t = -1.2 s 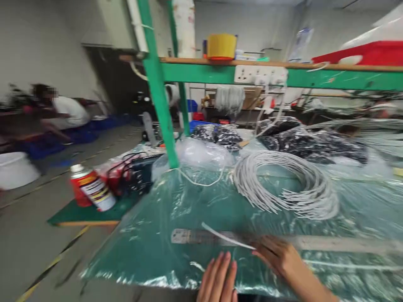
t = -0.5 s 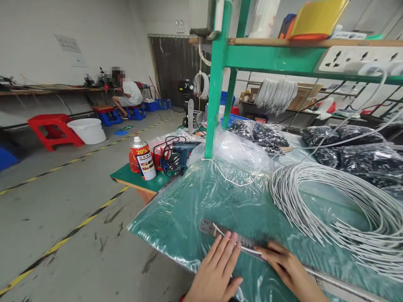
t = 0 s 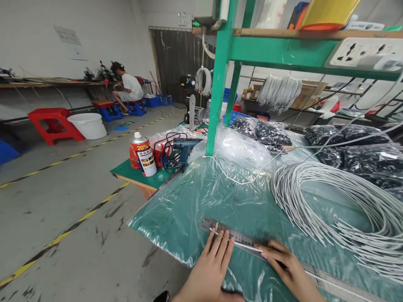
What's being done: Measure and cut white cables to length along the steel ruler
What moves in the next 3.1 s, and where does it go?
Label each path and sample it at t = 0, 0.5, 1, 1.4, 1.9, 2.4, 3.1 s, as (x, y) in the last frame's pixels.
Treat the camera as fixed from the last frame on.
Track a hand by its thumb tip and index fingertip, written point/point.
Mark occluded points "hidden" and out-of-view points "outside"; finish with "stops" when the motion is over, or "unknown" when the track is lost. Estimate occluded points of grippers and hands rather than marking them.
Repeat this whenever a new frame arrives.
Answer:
single white cable: (254, 249) (254, 249) (254, 250) (254, 249) (254, 250) (253, 248) (264, 249)
left hand: outside/(234, 240) (237, 286)/(235, 243) (229, 271)/(235, 241) (219, 274)/(236, 240) (215, 272)/(235, 238) (217, 265)/(234, 238) (224, 264)/(235, 235)
right hand: (264, 255)/(253, 249) (266, 255)/(255, 248) (266, 256)/(255, 246) (262, 253)/(257, 250) (259, 248)/(256, 252) (260, 247)/(256, 252) (267, 298)/(274, 257)

